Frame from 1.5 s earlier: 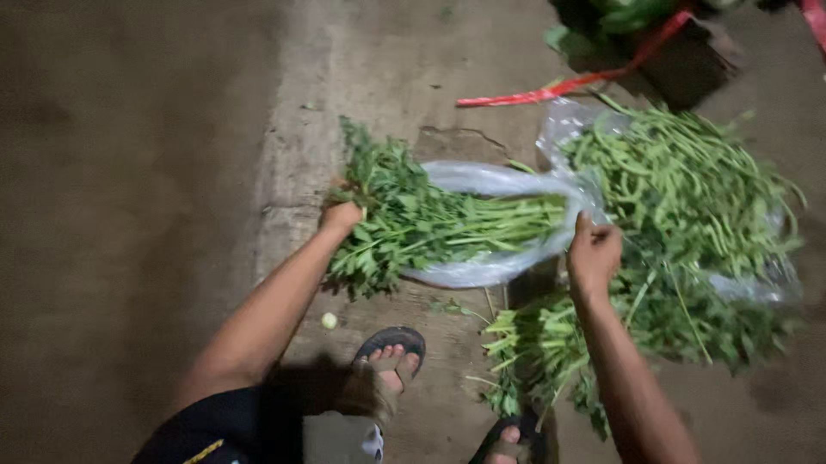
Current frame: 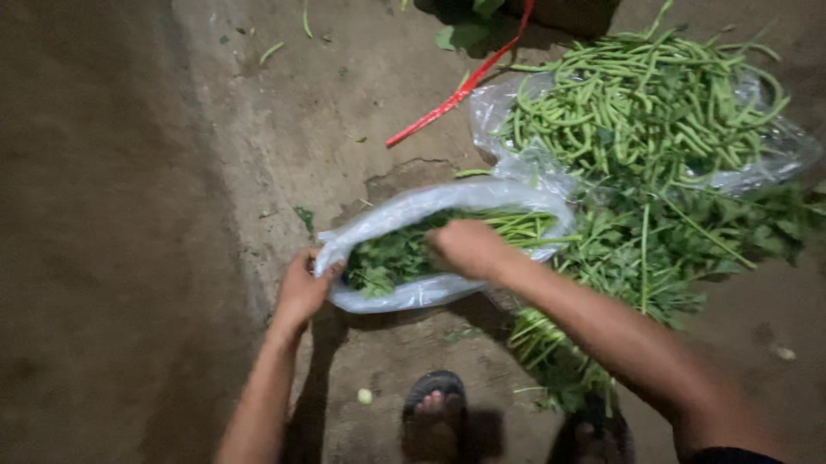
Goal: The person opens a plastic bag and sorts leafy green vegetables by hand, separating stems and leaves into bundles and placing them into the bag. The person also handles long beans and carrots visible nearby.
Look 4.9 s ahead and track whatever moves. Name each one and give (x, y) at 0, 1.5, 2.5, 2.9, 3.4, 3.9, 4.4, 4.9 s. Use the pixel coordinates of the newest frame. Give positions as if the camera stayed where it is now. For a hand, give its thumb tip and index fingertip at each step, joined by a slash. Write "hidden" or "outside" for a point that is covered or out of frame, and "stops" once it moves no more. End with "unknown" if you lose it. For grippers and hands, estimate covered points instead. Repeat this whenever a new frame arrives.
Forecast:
translucent plastic bag with rolled rim: (441, 245) (423, 259) stops
bundle of celery stalks: hidden hidden hidden hidden hidden hidden (440, 234) (503, 208)
loose heap of celery stalks: (639, 264) (622, 287) (639, 293) (644, 302) (643, 314) stops
left hand: (341, 261)/(330, 258) (530, 334)/(520, 315) (522, 360)/(508, 314) (625, 255)/(618, 235) (548, 296)/(554, 299) (577, 314)/(578, 311) (460, 227)/(478, 213) (527, 209)/(529, 206)
right hand: (433, 256)/(439, 249) (628, 291)/(646, 275) (729, 277)/(735, 264) (707, 279)/(712, 269) outside (645, 310)/(639, 311) (729, 226)/(744, 226) (698, 181)/(699, 177)

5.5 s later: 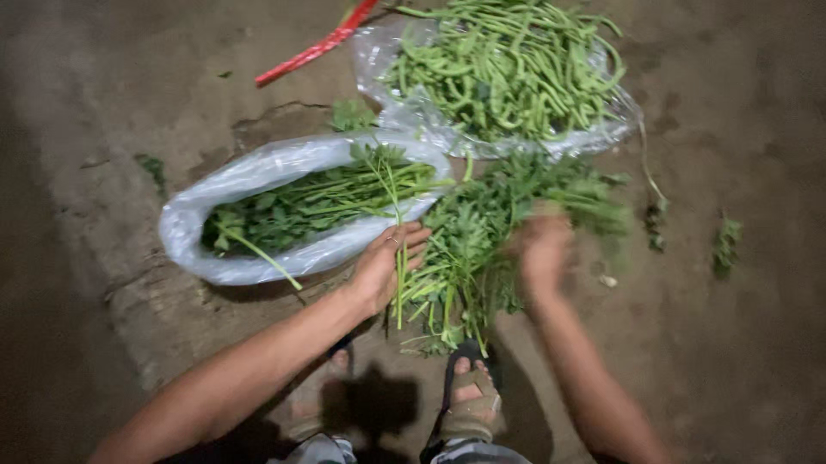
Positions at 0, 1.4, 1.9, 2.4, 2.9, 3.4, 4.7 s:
bundle of celery stalks: (395, 213) (433, 177) (462, 188) (403, 107) (417, 166) (398, 168) (395, 158)
left hand: (401, 227)/(419, 226) (449, 177)/(465, 173) (491, 209)/(497, 203) (413, 104)/(423, 100) (435, 176)/(442, 182) (419, 168)/(427, 170) (420, 160)/(419, 167)
right hand: (536, 224)/(531, 219) (539, 206)/(532, 202) (517, 171)/(517, 161) (592, 104)/(598, 90) (420, 220)/(420, 200) (500, 181)/(506, 173) (454, 276)/(443, 267)

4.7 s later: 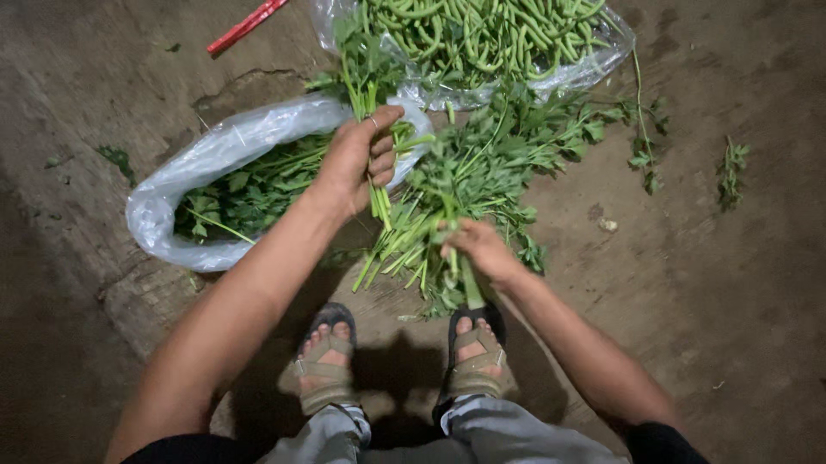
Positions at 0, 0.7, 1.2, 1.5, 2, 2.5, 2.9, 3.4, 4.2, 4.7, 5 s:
bundle of celery stalks: (365, 113) (362, 110) (360, 95) (372, 104) (374, 111) (392, 117) (383, 122) (393, 114) (467, 135) (443, 119) (389, 68)
loose heap of celery stalks: (471, 187) (470, 167) (634, 86) (727, 169) (516, 169) stops
left hand: (393, 112)/(393, 121) (388, 114)/(385, 123) (387, 99)/(393, 103) (400, 111)/(404, 118) (400, 124)/(405, 124) (415, 132)/(423, 129) (410, 142)/(416, 140) (415, 139)/(423, 137) (451, 203)/(452, 185) (443, 133)/(440, 138) (398, 81)/(402, 107)
right hand: (447, 234)/(436, 226) (447, 228)/(471, 156) (648, 84)/(636, 44) (574, 162)/(563, 143) (591, 186)/(582, 183) (498, 232)/(500, 212) (537, 186)/(535, 173) outside/(681, 15) (478, 205)/(463, 191) (537, 130)/(535, 111) (682, 144)/(670, 129)

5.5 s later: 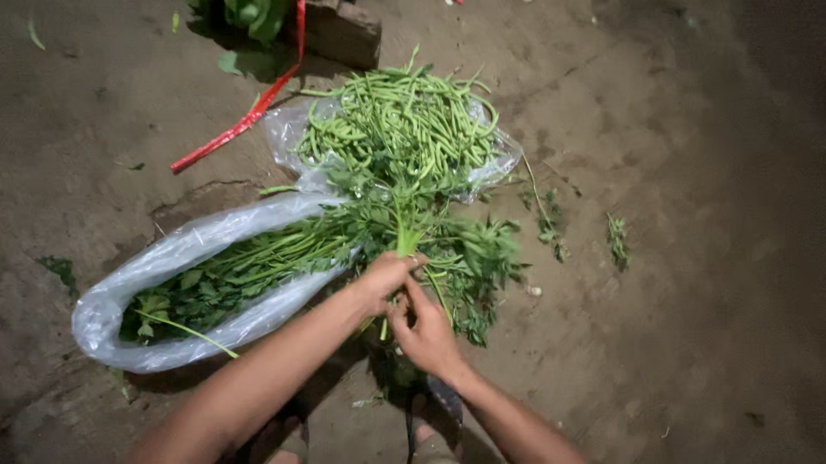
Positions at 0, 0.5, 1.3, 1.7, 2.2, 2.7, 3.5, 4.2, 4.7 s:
bundle of celery stalks: (407, 232) (390, 189) (379, 186) (405, 198) (389, 239) (390, 252) (385, 249) (388, 262) (376, 300)
left hand: (421, 252)/(423, 262) (409, 222)/(410, 206) (398, 204)/(404, 202) (429, 229)/(435, 232) (390, 273)/(405, 280) (395, 301)/(403, 298) (389, 290)/(404, 289) (397, 323)/(406, 333) (386, 329)/(402, 328)
right hand: (399, 308)/(399, 281) (417, 273)/(422, 249) (517, 198)/(520, 186) (495, 194)/(503, 180) (516, 240)/(514, 233) (478, 273)/(478, 273) (433, 294)/(427, 304) (414, 278)/(404, 293) (421, 305)/(409, 319)

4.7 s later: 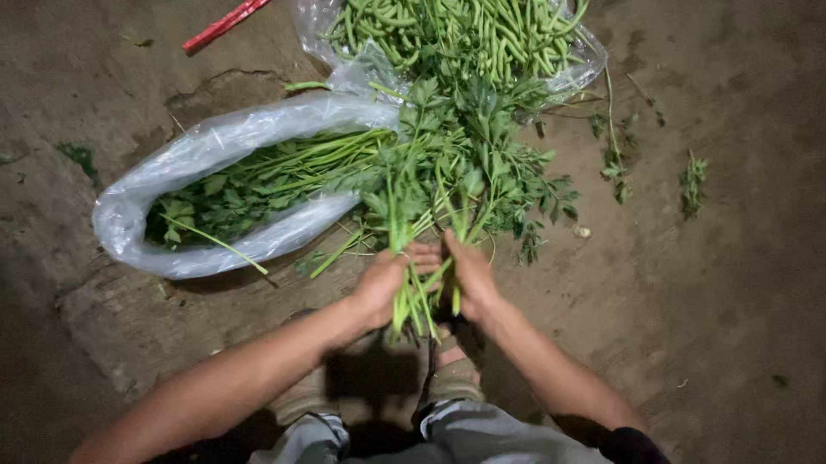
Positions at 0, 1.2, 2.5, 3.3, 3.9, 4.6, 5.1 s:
translucent plastic bag with rolled rim: (248, 184) (248, 184) (280, 169) (284, 178) (297, 175) (316, 157) (151, 164)
bundle of celery stalks: (407, 219) outside (14, 232) (85, 231) (133, 207) (157, 96) (319, 136)
left hand: (415, 252)/(432, 252) (51, 252)/(61, 249) outside (154, 237)/(153, 237) (187, 252)/(173, 249) (207, 119)/(233, 122) (365, 134)/(383, 128)
right hand: (455, 229)/(441, 243) (362, 147)/(346, 135) (313, 240)/(316, 235) (256, 191)/(235, 175) (216, 176)/(209, 159) (415, 129)/(439, 130) (532, 117)/(527, 111)

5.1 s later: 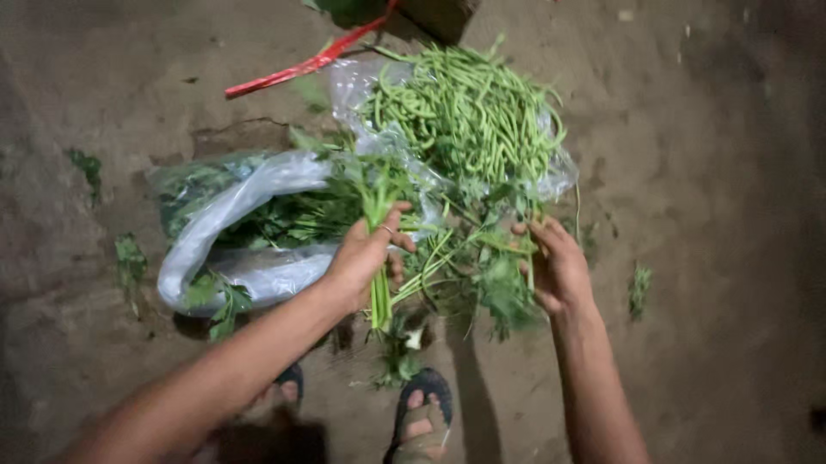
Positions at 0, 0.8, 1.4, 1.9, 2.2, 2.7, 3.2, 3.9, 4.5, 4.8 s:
translucent plastic bag with rolled rim: (277, 232) (277, 232) (277, 232) (277, 232) (277, 232) (305, 217) (299, 215) (316, 221) (221, 187) (247, 223)
bundle of celery stalks: (376, 213) (423, 217) (407, 183) (404, 235) (286, 249) (301, 212) (288, 228) (309, 223) (309, 223) (238, 225)
left hand: (394, 211)/(407, 207) (422, 273)/(414, 257) (409, 192)/(425, 216) (434, 266)/(452, 253) (316, 268)/(322, 204) (223, 225)/(202, 214) (329, 286)/(354, 263) (180, 230)/(168, 202) (25, 152)/(20, 126) (102, 231)/(82, 214)
right hand: (535, 222)/(529, 216) (521, 215)/(502, 212) (502, 204)/(501, 195) (411, 291)/(417, 271) (414, 260)/(404, 238) (384, 189)/(374, 176) (345, 215)/(346, 181) (420, 185)/(433, 184) (437, 171)/(439, 168) (289, 246)/(265, 217)

